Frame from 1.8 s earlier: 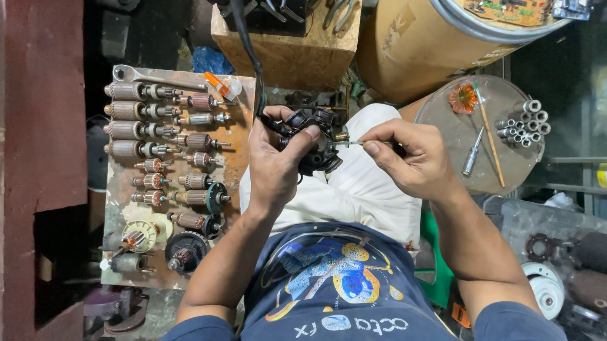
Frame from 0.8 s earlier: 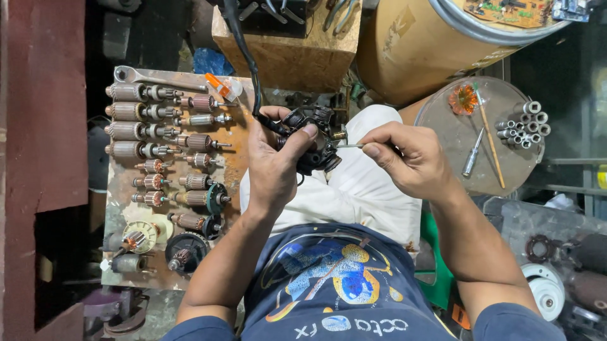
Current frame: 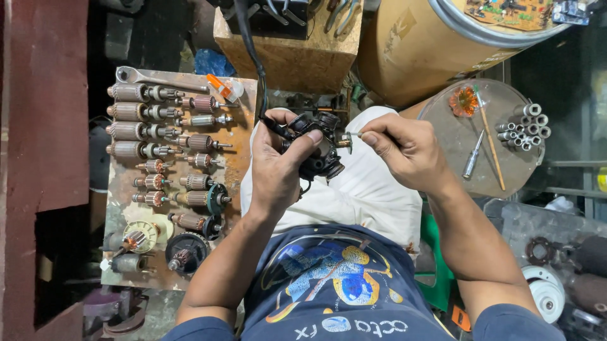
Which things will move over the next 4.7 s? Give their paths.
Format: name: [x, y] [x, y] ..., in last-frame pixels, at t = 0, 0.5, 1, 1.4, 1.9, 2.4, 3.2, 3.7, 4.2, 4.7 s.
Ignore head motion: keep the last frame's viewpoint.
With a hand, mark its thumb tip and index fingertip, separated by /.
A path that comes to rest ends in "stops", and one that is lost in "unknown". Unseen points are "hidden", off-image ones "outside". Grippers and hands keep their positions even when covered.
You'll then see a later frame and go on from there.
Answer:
black stator coil assembly with cable: [318, 146] [318, 145] [319, 144] [321, 146] [319, 145] [316, 144] [315, 126] [321, 121] stops
thin green wire-winding tube: [356, 134] [357, 134] [358, 140] [357, 131] [358, 139] [358, 145] [357, 144] [359, 146] [361, 150] [363, 149]
left hand: [318, 133]/[299, 124] [319, 133]/[299, 124] [320, 131]/[300, 123] [323, 134]/[302, 124] [320, 131]/[300, 122] [318, 132]/[300, 123] [316, 109]/[304, 103] [322, 105]/[312, 100] stops
right hand: [368, 130]/[360, 136] [368, 130]/[360, 136] [369, 135]/[360, 142] [370, 127]/[364, 136] [372, 134]/[365, 142] [371, 141]/[364, 148] [370, 151]/[362, 146] [370, 152]/[366, 152] stops

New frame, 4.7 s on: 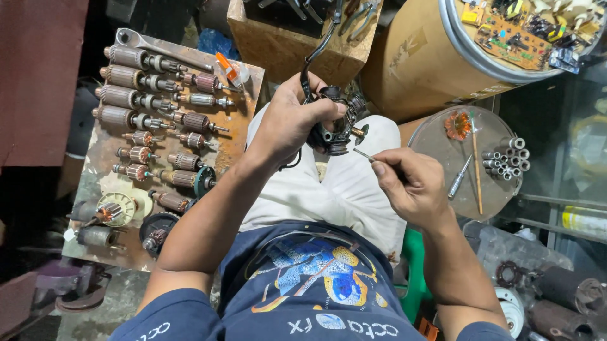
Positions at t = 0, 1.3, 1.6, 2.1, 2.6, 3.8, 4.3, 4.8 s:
thin green wire-winding tube: [367, 156] [382, 133] [367, 157] [367, 157] [369, 151] [370, 151] stops
right hand: [377, 162]/[371, 161] [395, 138]/[388, 140] [379, 163]/[374, 163] [379, 162]/[374, 165] [380, 154]/[375, 158] stops

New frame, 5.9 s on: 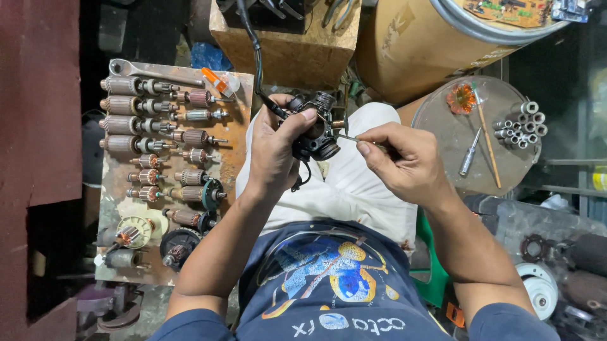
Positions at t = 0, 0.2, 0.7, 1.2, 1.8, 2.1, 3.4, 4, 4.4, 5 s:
black stator coil assembly with cable: [313, 128] [314, 129] [318, 141] [313, 132] [318, 148] [311, 131] [307, 128] [321, 155] [310, 134] [318, 145]
thin green wire-winding tube: [352, 138] [353, 138] [355, 133] [354, 141] [354, 144] [351, 139] [346, 141] [353, 157] [347, 140] [352, 152]
left hand: [310, 112]/[297, 105] [313, 116]/[297, 108] [319, 127]/[307, 116] [317, 122]/[297, 114] [319, 133]/[312, 119] [305, 119]/[298, 110] [303, 116]/[289, 108] [325, 147]/[311, 129] [305, 120]/[298, 110] [331, 137]/[312, 118]
right hand: [364, 142]/[361, 145] [364, 140]/[360, 145] [366, 133]/[363, 139] [365, 141]/[361, 144] [368, 144]/[367, 149] [360, 146]/[353, 145] [354, 148]/[348, 148] [363, 150]/[362, 155] [351, 146]/[346, 146] [366, 146]/[364, 155]

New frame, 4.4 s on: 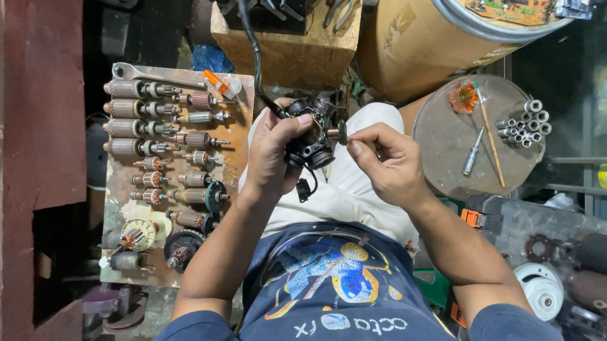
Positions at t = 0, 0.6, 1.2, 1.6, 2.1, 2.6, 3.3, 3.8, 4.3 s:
black stator coil assembly with cable: [310, 134] [317, 145] [307, 129] [310, 138] [319, 157] [303, 128] [315, 148] [305, 136] [304, 130]
thin green wire-winding tube: [347, 139] [352, 151] [345, 142] [348, 147] [350, 154] [342, 142] [349, 142] [346, 145] [345, 148]
left hand: [305, 120]/[298, 110] [330, 136]/[311, 119] [301, 117]/[291, 107] [329, 136]/[306, 118] [320, 143]/[309, 127] [302, 115]/[284, 105] [316, 134]/[304, 120] [310, 125]/[291, 113] [304, 119]/[288, 110]
right hand: [351, 145]/[347, 145] [366, 145]/[364, 154] [350, 150]/[347, 151] [360, 147]/[357, 152] [361, 145]/[358, 148] [350, 150]/[346, 149] [357, 135]/[354, 140] [359, 146]/[355, 149] [356, 150]/[353, 157]

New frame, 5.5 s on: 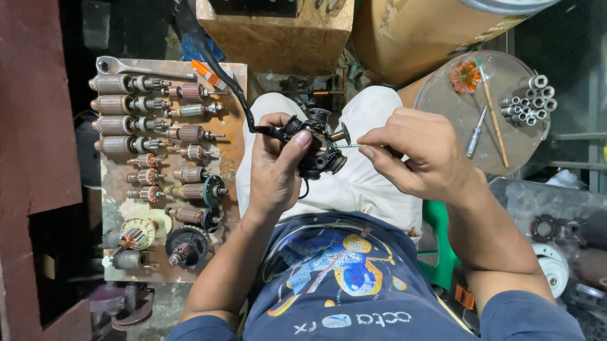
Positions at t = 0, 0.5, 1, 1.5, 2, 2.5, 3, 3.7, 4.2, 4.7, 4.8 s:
black stator coil assembly with cable: [313, 144] [323, 151] [313, 143] [321, 147] [315, 145] [316, 147] [311, 145] [317, 151] [306, 143] stops
thin green wire-winding tube: [352, 146] [354, 133] [351, 142] [354, 137] [355, 141] [352, 142] [351, 141] [348, 136] [346, 148] stops
left hand: [305, 133]/[292, 124] [311, 136]/[305, 129] [300, 128]/[295, 123] [314, 135]/[302, 130] [303, 131]/[296, 125] [310, 136]/[297, 130] [299, 130]/[292, 125] [310, 138]/[298, 130] [295, 128]/[285, 123] stops
right hand: [366, 141]/[361, 147] [369, 126]/[369, 133] [364, 143]/[362, 149] [370, 132]/[368, 137] [364, 137]/[364, 145] [364, 137]/[364, 146] [361, 140]/[361, 148] [363, 132]/[361, 139] [361, 146]/[353, 153] [363, 150]/[353, 149] [360, 147]/[353, 146]

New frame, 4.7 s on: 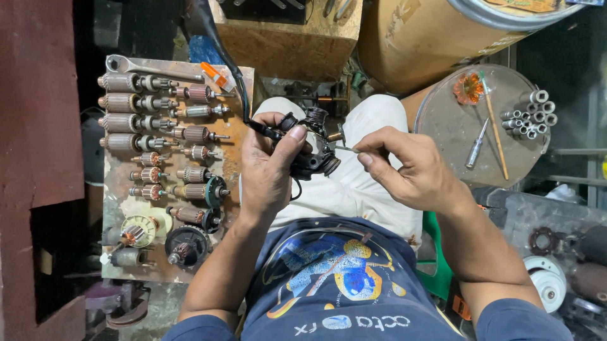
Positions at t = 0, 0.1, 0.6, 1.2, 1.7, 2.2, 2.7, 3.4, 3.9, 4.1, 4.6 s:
thin green wire-winding tube: [348, 149] [349, 149] [354, 140] [355, 137] [357, 129] [357, 146] [349, 152] [353, 148] [352, 148] [353, 133] [353, 138]
left hand: [298, 129]/[287, 124] [302, 130]/[290, 126] [304, 132]/[293, 128] [304, 129]/[294, 126] [312, 134]/[298, 129] [303, 128]/[291, 123] [298, 124]/[286, 120] [306, 130]/[290, 124] [300, 125]/[286, 122] [307, 130]/[294, 126] [306, 129]/[294, 125]
right hand: [368, 153]/[358, 151] [366, 150]/[358, 148] [365, 138]/[358, 140] [367, 137]/[359, 140] [374, 128]/[366, 133] [374, 146]/[364, 148] [368, 151]/[360, 155] [368, 145]/[361, 150] [369, 143]/[361, 151] [368, 131]/[359, 138] [369, 136]/[360, 144]

